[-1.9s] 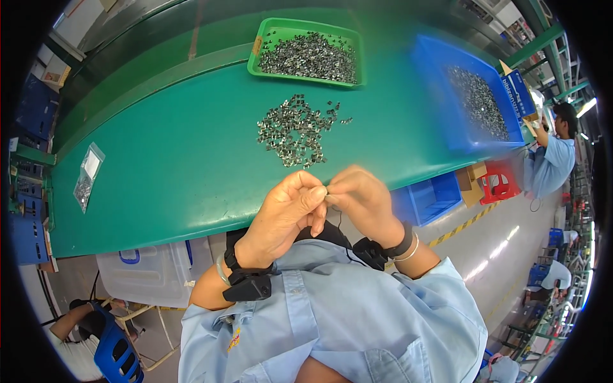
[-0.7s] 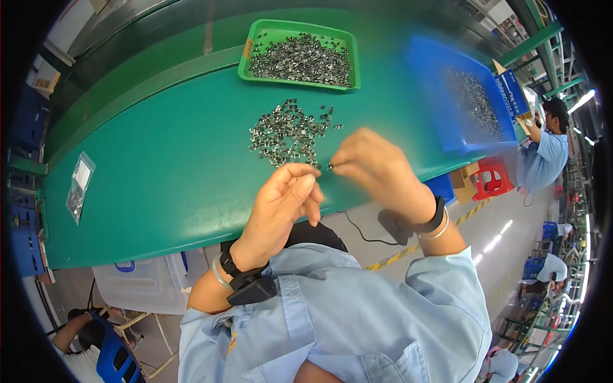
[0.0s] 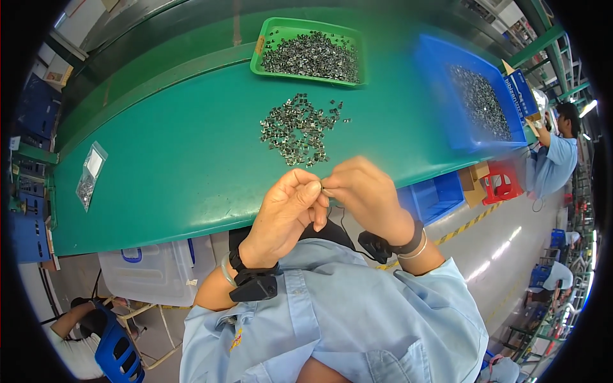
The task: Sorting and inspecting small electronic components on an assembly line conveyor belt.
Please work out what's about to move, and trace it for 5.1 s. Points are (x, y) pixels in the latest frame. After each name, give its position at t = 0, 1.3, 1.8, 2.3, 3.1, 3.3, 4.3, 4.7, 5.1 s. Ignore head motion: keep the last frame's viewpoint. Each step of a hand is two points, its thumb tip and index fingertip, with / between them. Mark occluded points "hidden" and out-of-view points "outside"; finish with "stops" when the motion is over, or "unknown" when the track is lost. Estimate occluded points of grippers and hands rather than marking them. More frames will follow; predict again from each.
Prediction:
small metal component: hidden hidden hidden hidden (344, 120) (325, 152) (314, 173) (317, 175) (315, 180)
left hand: (310, 180)/(318, 184) (315, 186)/(320, 189) (293, 171)/(303, 167) unknown
right hand: (328, 191)/(330, 182) (330, 193)/(335, 185) (349, 65)/(348, 57) (349, 104)/(349, 100) (352, 127)/(352, 118) (336, 155)/(336, 145) (323, 176)/(324, 165) (326, 180)/(327, 170) (323, 184)/(323, 174)

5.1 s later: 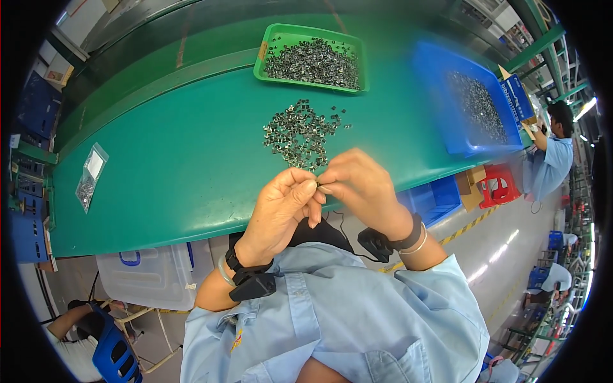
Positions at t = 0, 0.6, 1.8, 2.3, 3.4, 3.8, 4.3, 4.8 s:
small metal component: hidden hidden hidden (355, 129) (321, 188) (320, 191) (322, 195) (326, 198)
left hand: (308, 182)/(315, 185) (311, 185)/(316, 190) (298, 178)/(311, 174) (306, 186)/(319, 181) (311, 188)/(321, 190) (311, 188)/(319, 193) (313, 190)/(320, 196) (313, 192)/(318, 199)
right hand: (325, 188)/(326, 178) (329, 194)/(332, 186) (355, 83)/(353, 76) (362, 135)/(359, 127) (328, 193)/(331, 184) (324, 200)/(328, 189) (330, 199)/(332, 191) unknown

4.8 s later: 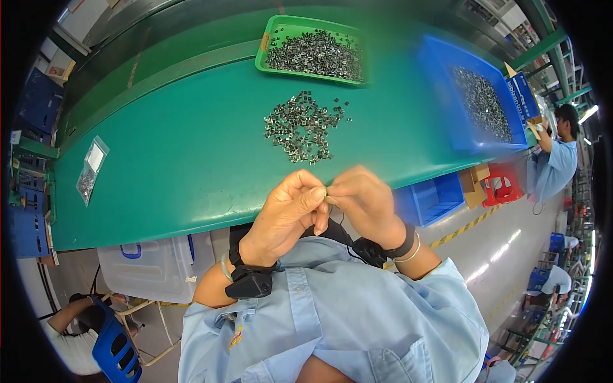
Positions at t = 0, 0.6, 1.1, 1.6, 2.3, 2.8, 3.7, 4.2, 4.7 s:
small metal component: (347, 103) (347, 103) (342, 105) (318, 175) (317, 180) (325, 190) (327, 182) hidden hidden
left hand: (313, 186)/(318, 193) (302, 173)/(317, 167) (307, 177)/(321, 172) (309, 177)/(319, 171) (306, 181)/(317, 181) (312, 188)/(320, 191) (314, 182)/(323, 183) (298, 173)/(311, 167) (305, 177)/(317, 172)

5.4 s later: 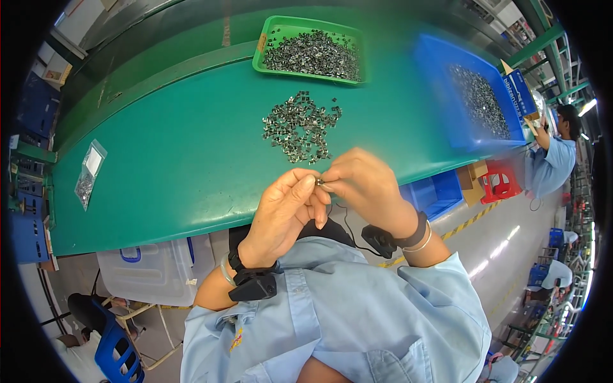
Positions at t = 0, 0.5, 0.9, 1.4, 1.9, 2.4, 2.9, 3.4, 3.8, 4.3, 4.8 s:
small metal component: (320, 181) (324, 190) (329, 189) (333, 189) hidden hidden hidden hidden hidden hidden hidden
small metal component: (334, 100) (334, 100) (334, 100) (334, 100) (334, 100) (332, 110) (328, 142) (323, 181) (324, 191) (333, 195) (333, 193)
left hand: (306, 177)/(318, 180) (312, 184)/(319, 191) (318, 185)/(322, 191) (321, 184)/(327, 189) (308, 173)/(320, 169) (310, 175)/(321, 171) (319, 176)/(327, 178) (309, 176)/(321, 181) (313, 187)/(320, 190) (319, 190)/(325, 195) (323, 188)/(326, 194)
right hand: (327, 186)/(329, 176) (326, 197)/(331, 186) (332, 195)/(337, 186) (334, 194)/(341, 187) (342, 74)/(343, 67) (342, 118)/(341, 107) (335, 187)/(317, 168) (330, 187)/(333, 179) (330, 200)/(332, 190) (336, 200)/(341, 193) (333, 200)/(339, 193)

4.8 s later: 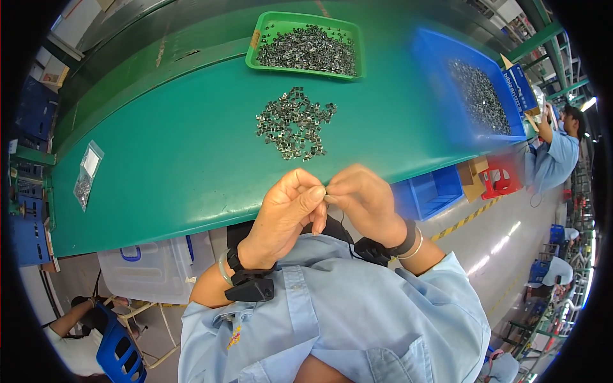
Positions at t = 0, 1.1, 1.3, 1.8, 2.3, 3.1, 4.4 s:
small metal component: hidden (349, 113) (351, 112) (352, 111) (357, 106) (314, 167) (316, 182)
left hand: (315, 186)/(319, 192) (294, 175)/(308, 170) (295, 177)/(308, 172) (298, 179)/(310, 175) unknown
right hand: (326, 198)/(333, 191) (373, 106)/(366, 102) (360, 116)/(358, 108) (365, 113)/(364, 105) (369, 109)/(368, 102) (322, 175)/(321, 161) (324, 186)/(323, 176)

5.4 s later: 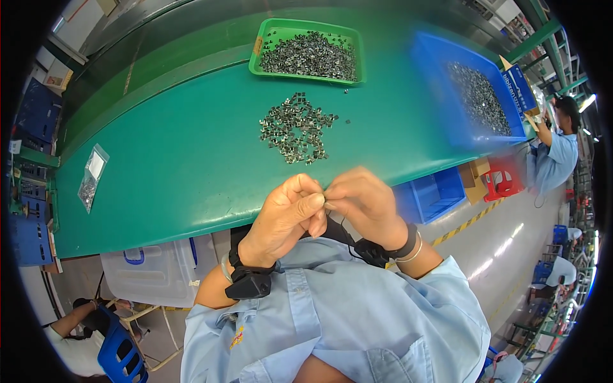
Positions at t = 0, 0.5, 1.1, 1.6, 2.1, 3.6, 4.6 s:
small metal component: (346, 91) (346, 91) (346, 91) (346, 91) (346, 91) (325, 170) (320, 187)
left hand: (313, 195)/(314, 199) (309, 192)/(316, 197) (312, 185)/(318, 196) (315, 182)/(322, 188) (306, 175)/(320, 171) (314, 169)/(325, 171) (308, 184)/(315, 186)
right hand: (328, 203)/(330, 194) (326, 204)/(331, 196) (327, 200)/(332, 194) (328, 190)/(333, 187) (342, 58)/(341, 51) (333, 175)/(334, 166) (324, 193)/(327, 182)

